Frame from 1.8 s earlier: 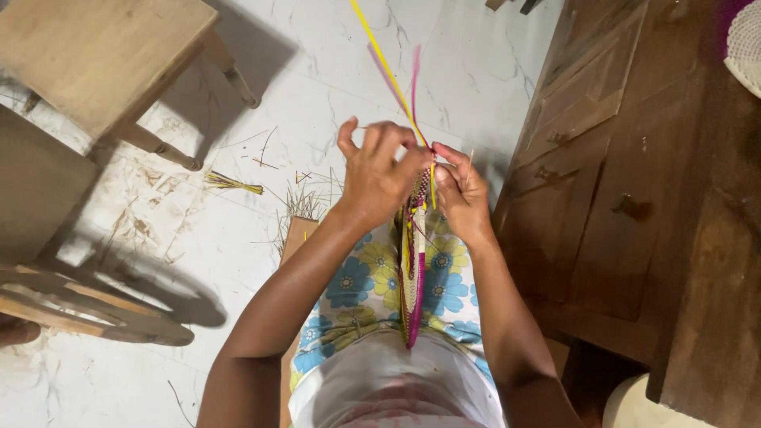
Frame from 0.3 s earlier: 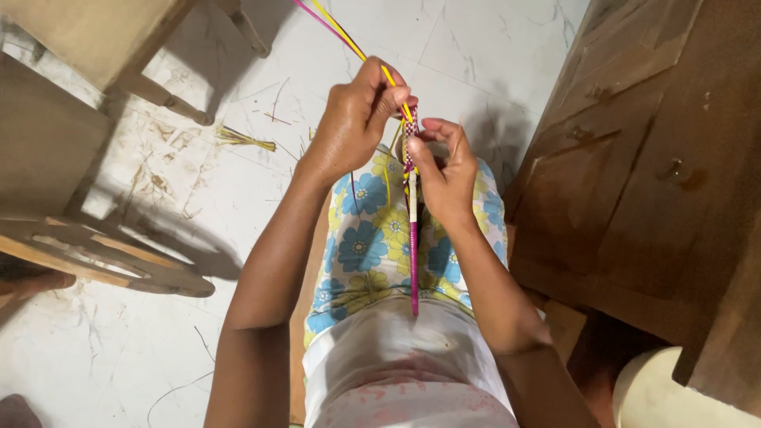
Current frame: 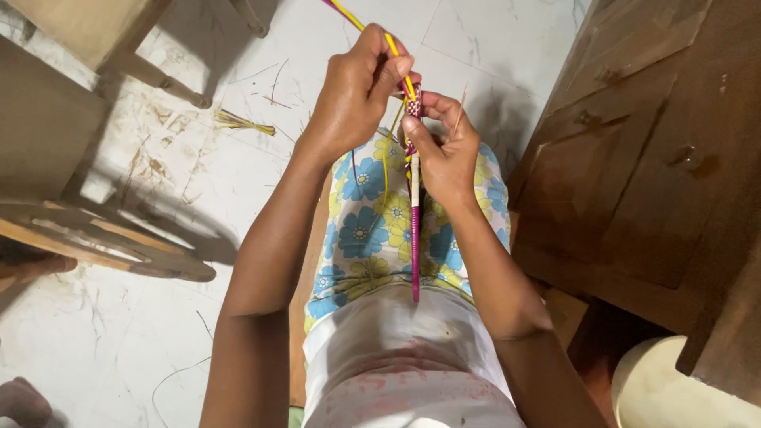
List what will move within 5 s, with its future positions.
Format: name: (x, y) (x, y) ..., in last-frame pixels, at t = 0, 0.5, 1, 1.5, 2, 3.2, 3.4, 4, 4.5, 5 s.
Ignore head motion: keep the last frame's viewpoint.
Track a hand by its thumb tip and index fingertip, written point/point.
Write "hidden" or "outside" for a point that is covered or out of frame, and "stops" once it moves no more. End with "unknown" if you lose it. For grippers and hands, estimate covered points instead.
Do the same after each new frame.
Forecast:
thin wooden stick: (460, 109) (464, 103) (451, 132) (437, 161) (424, 191) hidden hidden hidden hidden hidden
long yellow straw strip: (375, 36) (379, 33) (370, 37) (346, 32) (333, 29) (324, 25) (325, 26) outside outside outside
left hand: (407, 59)/(397, 70) (411, 55)/(402, 66) (433, 135)/(425, 79) (408, 84)/(407, 90) (398, 82)/(400, 90) (396, 89)/(390, 95) (397, 91)/(391, 96) (404, 83)/(398, 85) (382, 145)/(380, 128) (425, 76)/(437, 94)
right hand: (408, 120)/(420, 100) (417, 107)/(425, 103) (446, 124)/(440, 103) (425, 140)/(432, 163) (416, 141)/(414, 170) (409, 128)/(411, 152) (405, 128)/(408, 155) (410, 117)/(411, 140) (444, 93)/(443, 129) (441, 99)/(437, 129)

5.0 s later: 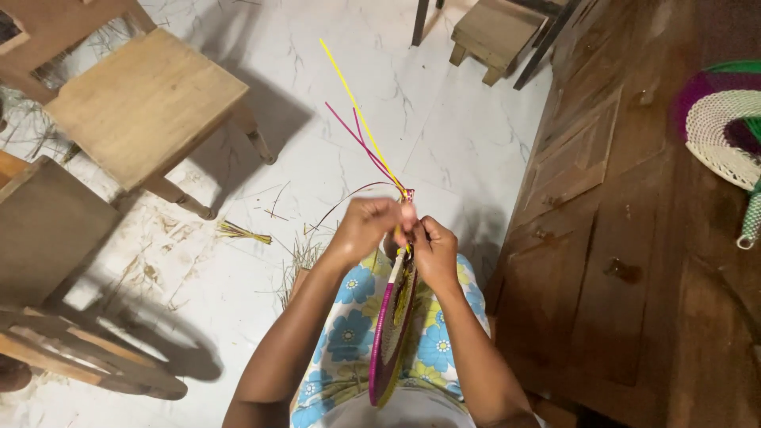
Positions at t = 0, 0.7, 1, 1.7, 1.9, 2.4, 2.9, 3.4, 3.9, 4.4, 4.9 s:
purple, cream and yellow woven fan: (392, 311) (390, 315) (387, 316) (385, 312) (385, 313) (385, 313) (384, 314) (388, 313) (396, 311) (405, 305) (408, 302)
long yellow straw strip: (359, 113) (354, 116) (343, 117) (347, 110) (355, 110) (358, 109) (348, 114) (358, 108) (383, 112) (405, 104) (392, 112)
left hand: (403, 208)/(413, 219) (408, 231)/(408, 226) (396, 212)/(396, 211) (384, 194)/(381, 194) (385, 193)/(383, 194) (389, 197)/(384, 197) (390, 200)/(384, 196) (398, 203)/(393, 200) (415, 214)/(413, 211) (427, 243)/(424, 242) (431, 249)/(430, 247)
right hand: (417, 221)/(415, 243) (415, 223)/(415, 243) (407, 222)/(405, 241) (402, 224)/(401, 244) (401, 224)/(401, 245) (398, 228)/(399, 249) (408, 232)/(406, 257) (418, 229)/(419, 254) (429, 224)/(423, 227) (443, 208)/(435, 203) (429, 200)/(433, 202)

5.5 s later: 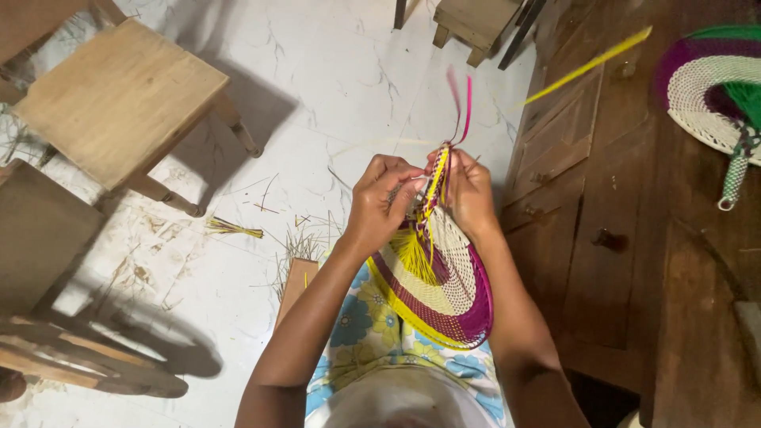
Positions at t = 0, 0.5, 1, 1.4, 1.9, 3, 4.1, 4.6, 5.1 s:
purple, cream and yellow woven fan: (430, 267) (441, 303) (433, 299) (431, 303) (417, 296) (419, 288) stops
curved knife with wooden handle: (740, 300) (740, 300) (740, 300) (740, 300) (740, 300) (740, 300) (742, 304) (653, 288) (564, 271)
long yellow straw strip: (583, 69) (494, 79) (423, 87) (415, 90) (420, 105) (436, 98) (425, 93) stops
left hand: (422, 182)/(423, 171) (451, 177)/(449, 166) (319, 136)/(316, 134) (413, 203)/(413, 202) (423, 198)/(422, 205) (420, 279)/(420, 278) (380, 282)/(380, 286) (386, 279)/(384, 283) (406, 194)/(409, 185)
right hand: (454, 152)/(434, 157) (452, 189)/(434, 197) (437, 201)/(437, 176) (436, 201)/(437, 176) (429, 204)/(434, 180) (443, 206)/(450, 184) (749, 318)/(753, 316) unknown

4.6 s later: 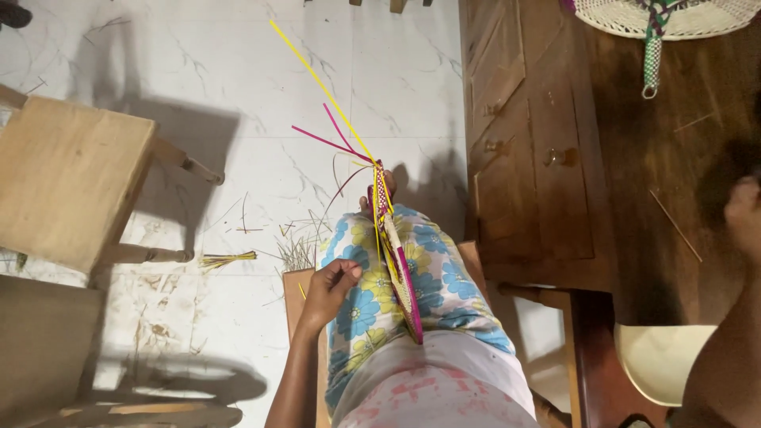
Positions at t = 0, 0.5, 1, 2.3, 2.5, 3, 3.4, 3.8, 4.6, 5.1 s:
curved knife with wooden handle: (599, 195) (513, 209) (407, 179) (400, 153) (399, 153) (400, 186) (433, 163) (437, 160) (436, 169) (432, 175)
long yellow straw strip: (326, 90) (326, 90) (326, 90) (326, 90) (326, 90) (326, 90) (326, 90) (296, 101) (322, 98) (322, 98)
left hand: (359, 270)/(359, 275) (323, 203)/(324, 192) (333, 164)/(334, 161) (367, 168)/(363, 170) (366, 167)/(361, 172) (253, 160)/(244, 155) (354, 169)/(356, 162) (357, 156)/(357, 159) (353, 165)/(356, 160) (358, 163)/(360, 165)

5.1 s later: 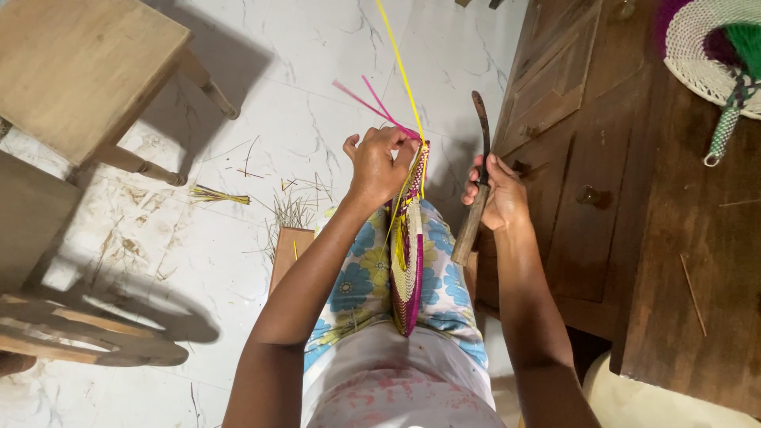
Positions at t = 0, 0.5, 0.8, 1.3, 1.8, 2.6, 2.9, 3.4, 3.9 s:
curved knife with wooden handle: (484, 181) (479, 182) (479, 186) (451, 177) (448, 181) (474, 201) (477, 205) (484, 203) (485, 206)
long yellow straw strip: (401, 65) (402, 64) (397, 109) (436, 230) (432, 212) (455, 217) (459, 217) (468, 212) (468, 214)
left hand: (411, 145)/(413, 148) (417, 136)/(415, 133) (430, 158)/(427, 159) (428, 211)/(434, 213) (367, 167)/(374, 143) (435, 157)/(436, 150) (430, 142)/(419, 155) (421, 160)/(423, 159) (425, 164)/(421, 156)
right hand: (488, 155)/(477, 162) (483, 157)/(471, 164) (477, 157)/(465, 165) (426, 163)/(430, 161) (434, 164)/(432, 173) (457, 194)/(454, 200) (461, 199)/(458, 205) (468, 196)/(466, 202) (467, 200)/(464, 206)

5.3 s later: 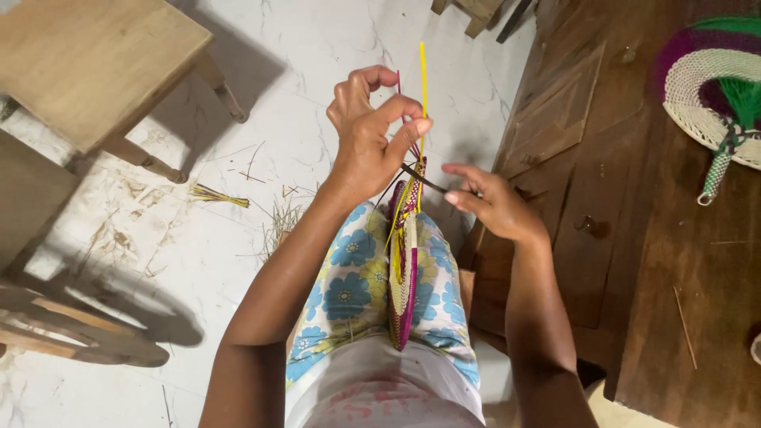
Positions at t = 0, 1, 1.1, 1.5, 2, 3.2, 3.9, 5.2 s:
curved knife with wooden handle: (458, 196) (457, 157) (457, 157) (459, 158) (452, 169) (442, 143) (436, 131) (408, 199)
long yellow straw strip: (424, 107) (413, 155) (411, 155) (401, 154) (256, 104) (210, 270) stops
left hand: (427, 122)/(423, 122) (413, 165)/(405, 165) (412, 164)/(403, 166) (404, 163)/(394, 170) (267, 110)/(262, 115) (430, 136)/(424, 141) (377, 106)/(375, 86) (412, 124)/(409, 123)
right hand: (450, 196)/(441, 169) (432, 172)/(425, 160) (433, 171)/(425, 160) (431, 170)/(425, 161) (441, 170)/(428, 152) (448, 150)/(443, 127) (432, 129)/(432, 115) (411, 164)/(410, 139)

